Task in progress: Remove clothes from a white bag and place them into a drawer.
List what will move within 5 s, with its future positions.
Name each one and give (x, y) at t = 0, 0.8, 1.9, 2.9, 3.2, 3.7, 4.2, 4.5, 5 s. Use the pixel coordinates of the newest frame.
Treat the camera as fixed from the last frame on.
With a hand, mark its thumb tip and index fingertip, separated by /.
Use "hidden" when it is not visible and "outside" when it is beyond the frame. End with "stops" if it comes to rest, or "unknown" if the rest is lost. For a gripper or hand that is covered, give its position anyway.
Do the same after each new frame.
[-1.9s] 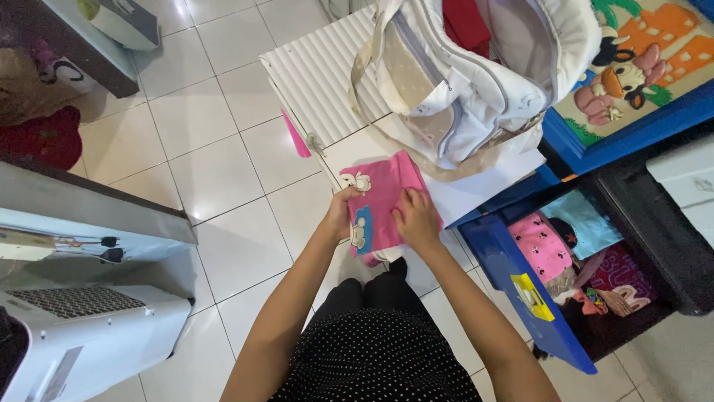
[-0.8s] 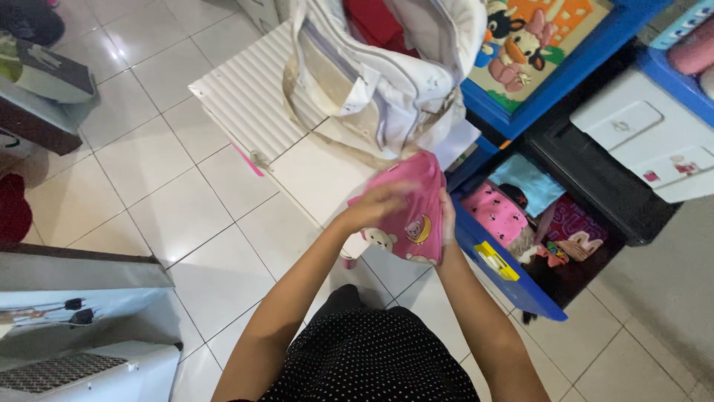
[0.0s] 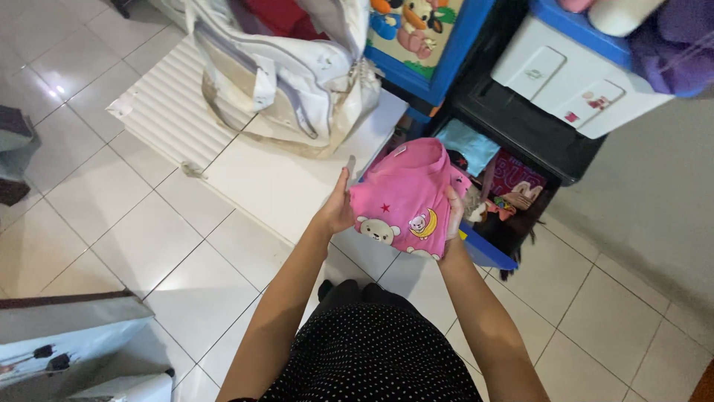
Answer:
pink shirt with bear print: (406, 199) (461, 219) (494, 205) (490, 181) (485, 184) (485, 178) (493, 170) stops
left hand: (344, 167)/(380, 185) (435, 210)/(437, 180) (469, 193)/(477, 174) (473, 162)/(474, 153) (468, 164)/(477, 156) (453, 161)/(473, 157) (482, 153)/(481, 151) (483, 154)/(484, 151) (483, 166)/(481, 157)
right hand: (447, 185)/(425, 166) (490, 223)/(485, 209) (521, 210)/(530, 195) (526, 171)/(539, 162) (524, 175)/(532, 170) (513, 178)/(535, 170) (514, 173)/(543, 164) (518, 182)/(528, 168) (513, 181)/(529, 170)

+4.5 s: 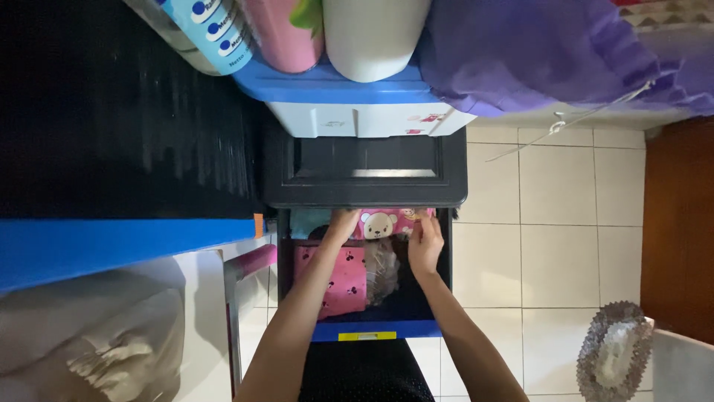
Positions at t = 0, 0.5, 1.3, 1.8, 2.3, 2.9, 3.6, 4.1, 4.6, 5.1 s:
pink shirt with bear print: (390, 222) (390, 222) (392, 218) (406, 221) stops
left hand: (362, 198)/(360, 188) (373, 215)/(363, 201) (385, 247)/(386, 215) (390, 246)/(375, 212) (387, 261)/(372, 231) (394, 290)/(381, 263) (409, 333)/(394, 315) (401, 374)/(381, 358) outside outside
right hand: (420, 225)/(421, 208) (416, 229)/(423, 210) (387, 240)/(400, 208) (399, 250)/(418, 221) (413, 259)/(424, 230) (420, 283)/(427, 254) (429, 320)/(433, 290) (418, 357)/(419, 326) outside/(375, 378) outside

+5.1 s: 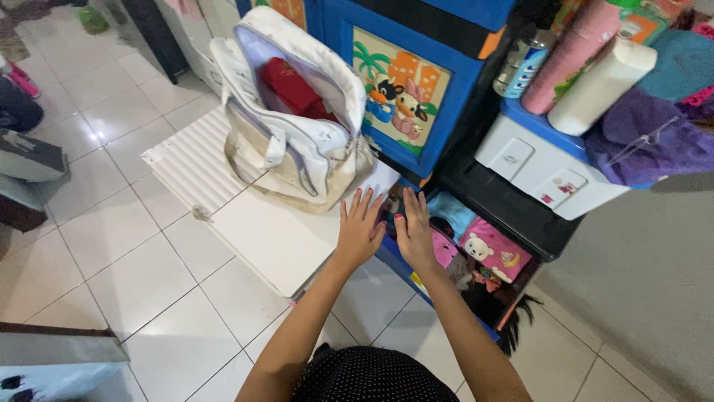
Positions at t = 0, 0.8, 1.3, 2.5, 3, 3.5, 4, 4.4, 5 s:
left hand: (383, 225)/(380, 196) (312, 199)/(304, 166) (298, 186)/(289, 151) (282, 111)/(285, 109) (267, 97)/(266, 80) (266, 87)/(260, 70) (267, 87)/(259, 73) stops
right hand: (399, 216)/(407, 190) (338, 182)/(344, 153) (325, 156)/(328, 125) (303, 114)/(297, 111) (299, 103)/(292, 87) (294, 108)/(288, 78) (297, 121)/(286, 79) (296, 114)/(288, 81) (302, 95)/(294, 82)

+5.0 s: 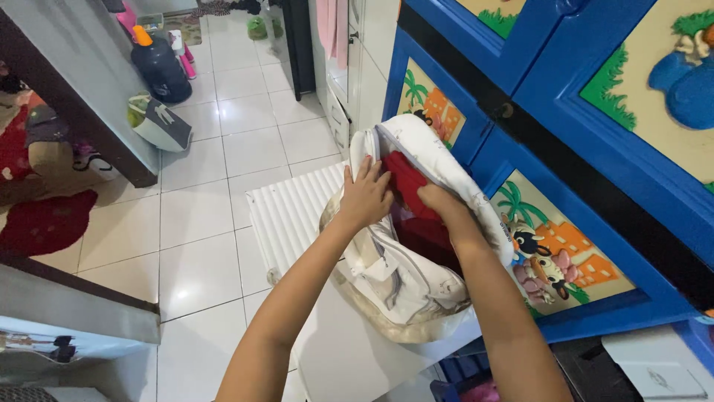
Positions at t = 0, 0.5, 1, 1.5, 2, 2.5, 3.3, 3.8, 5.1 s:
red shirt with yellow lettering: (409, 185) (405, 176) (407, 184) (416, 192) (394, 217) (361, 269) (336, 338) (330, 357) (333, 357)
left hand: (389, 193)/(387, 172) (387, 191)/(383, 178) (397, 202)/(383, 170) (402, 211)/(389, 172) (386, 242)/(366, 194) (350, 286)/(330, 233) (325, 349)/(319, 299) (324, 359)/(318, 313) (325, 356)/(320, 319)
right hand: (418, 186)/(416, 167) (419, 180)/(413, 161) (424, 196)/(421, 166) (434, 207)/(432, 172) (420, 241)/(419, 200) (386, 294)/(391, 247) (352, 360)/(365, 318) (341, 380)/(356, 336) (354, 365)/(363, 345)

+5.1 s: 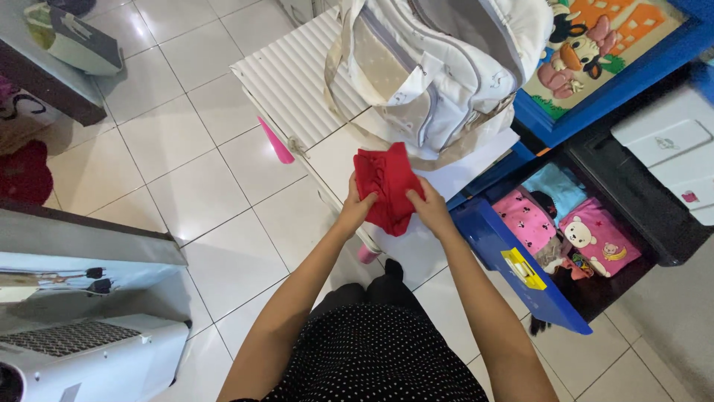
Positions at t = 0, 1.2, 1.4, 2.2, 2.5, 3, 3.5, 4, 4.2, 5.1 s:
red shirt with yellow lettering: (387, 188) (385, 187) (386, 187) (382, 187) (382, 187) (395, 184) (416, 187) (434, 198) (444, 202) (544, 227)
left hand: (376, 194)/(360, 167) (356, 190)/(358, 178) (355, 191)/(357, 176) (354, 188)/(363, 179) (349, 179)/(364, 176) (372, 177)/(383, 162) (385, 186)/(394, 167) (408, 191)/(404, 176) (419, 193)/(418, 176) (528, 200)/(526, 186)
right hand: (407, 190)/(409, 175) (396, 199)/(403, 171) (402, 192)/(404, 173) (372, 204)/(380, 177) (380, 189)/(384, 165) (391, 177)/(393, 160) (428, 190)/(427, 173) (461, 201)/(448, 184) (475, 206)/(460, 187) (580, 229)/(568, 217)

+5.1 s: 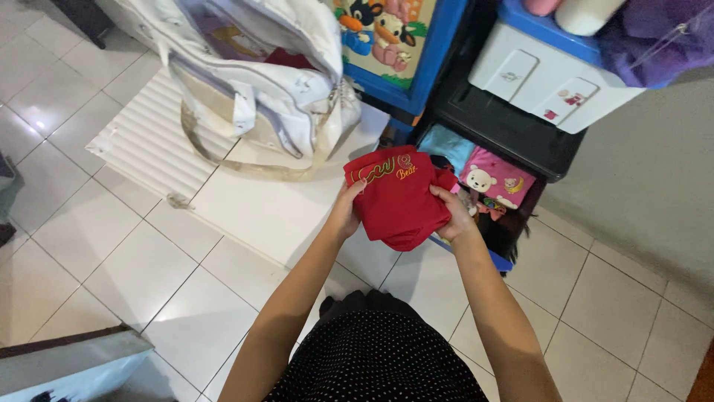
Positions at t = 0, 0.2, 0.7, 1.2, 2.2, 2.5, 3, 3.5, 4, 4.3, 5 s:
red shirt with yellow lettering: (398, 197) (415, 198) (442, 190) (455, 198) (450, 163) (449, 154) (455, 147) (461, 138) (461, 140) (462, 138) (455, 137)
left hand: (365, 179)/(368, 165) (385, 183)/(384, 169) (410, 180)/(410, 166) (411, 172)/(432, 176) (432, 157)/(434, 153) (432, 148)/(436, 146) (438, 143)/(437, 127) (440, 135)/(443, 111) (442, 143)/(457, 122) (437, 158)/(449, 133) (434, 159)/(444, 132)
right hand: (431, 186)/(422, 178) (452, 186)/(441, 179) (491, 201)/(473, 185) (491, 204)/(480, 195) (473, 168)/(476, 156) (467, 158)/(471, 150) (476, 143)/(482, 137) (473, 142)/(486, 135) (472, 147)/(488, 137) (472, 142)/(492, 132) (468, 158)/(488, 148)

